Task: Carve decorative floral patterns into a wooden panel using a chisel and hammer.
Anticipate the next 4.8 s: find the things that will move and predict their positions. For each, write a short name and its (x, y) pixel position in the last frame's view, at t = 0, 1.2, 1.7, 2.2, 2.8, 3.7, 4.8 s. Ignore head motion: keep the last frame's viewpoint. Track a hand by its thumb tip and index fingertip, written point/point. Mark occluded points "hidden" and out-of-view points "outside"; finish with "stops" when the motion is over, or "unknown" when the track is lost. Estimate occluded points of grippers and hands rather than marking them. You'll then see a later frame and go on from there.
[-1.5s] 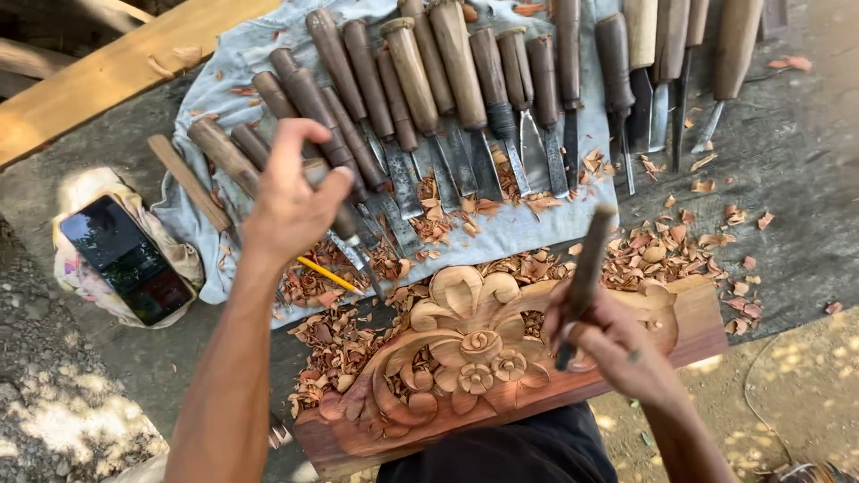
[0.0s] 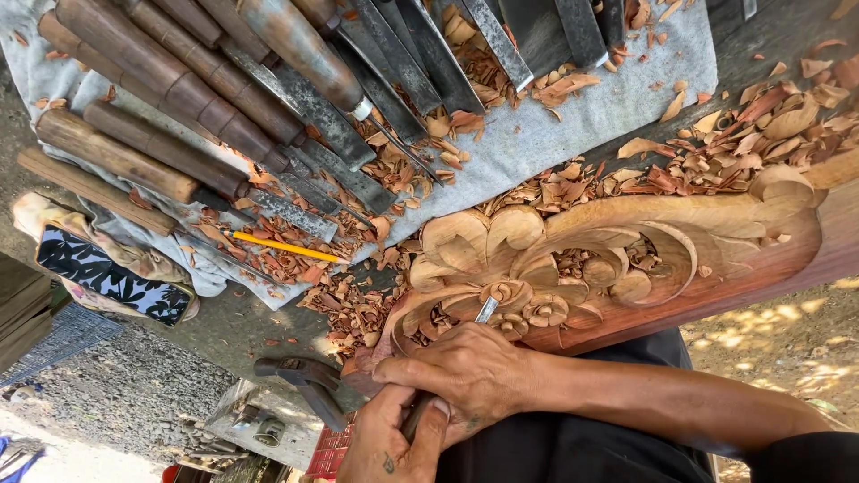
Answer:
narrow chisel with dark wooden handle: (443, 376) (440, 375) (448, 369) (442, 389) (440, 389) (449, 393) (453, 391)
left hand: (436, 406)/(440, 377) (439, 407)/(440, 379) (448, 400)/(447, 378) (436, 437)/(411, 434) (414, 424)/(385, 436) (449, 427)/(439, 392) (454, 425)/(450, 388)
right hand: (424, 442)/(383, 372) (428, 426)/(396, 371) (424, 415)/(404, 362) (433, 460)/(415, 373) (420, 444)/(421, 357) (452, 450)/(388, 406) (453, 441)/(409, 403)

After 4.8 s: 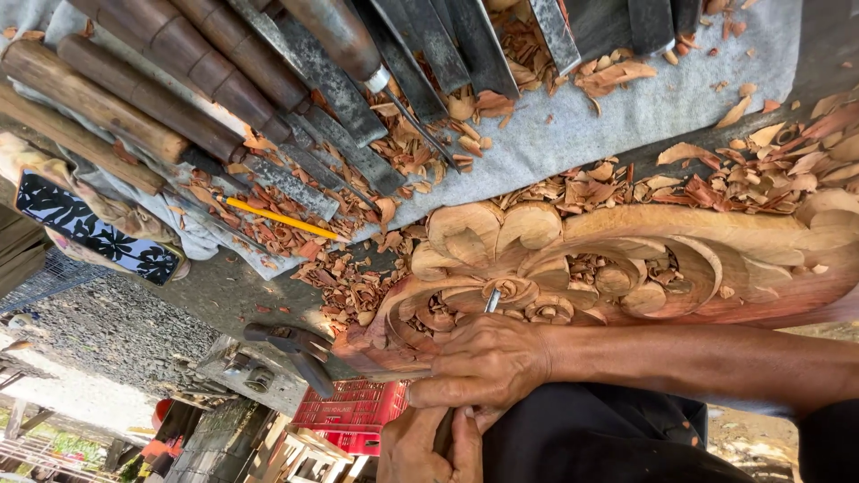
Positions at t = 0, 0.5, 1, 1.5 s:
narrow chisel with dark wooden handle: (462, 380) (459, 353) (490, 422) (459, 358)
left hand: (460, 412)/(458, 375) (448, 386)/(457, 355) (423, 444)/(442, 427) (442, 391)/(447, 359)
right hand: (458, 430)/(415, 392) (440, 409)/(421, 364) (445, 416)/(437, 385) (432, 418)/(398, 348)

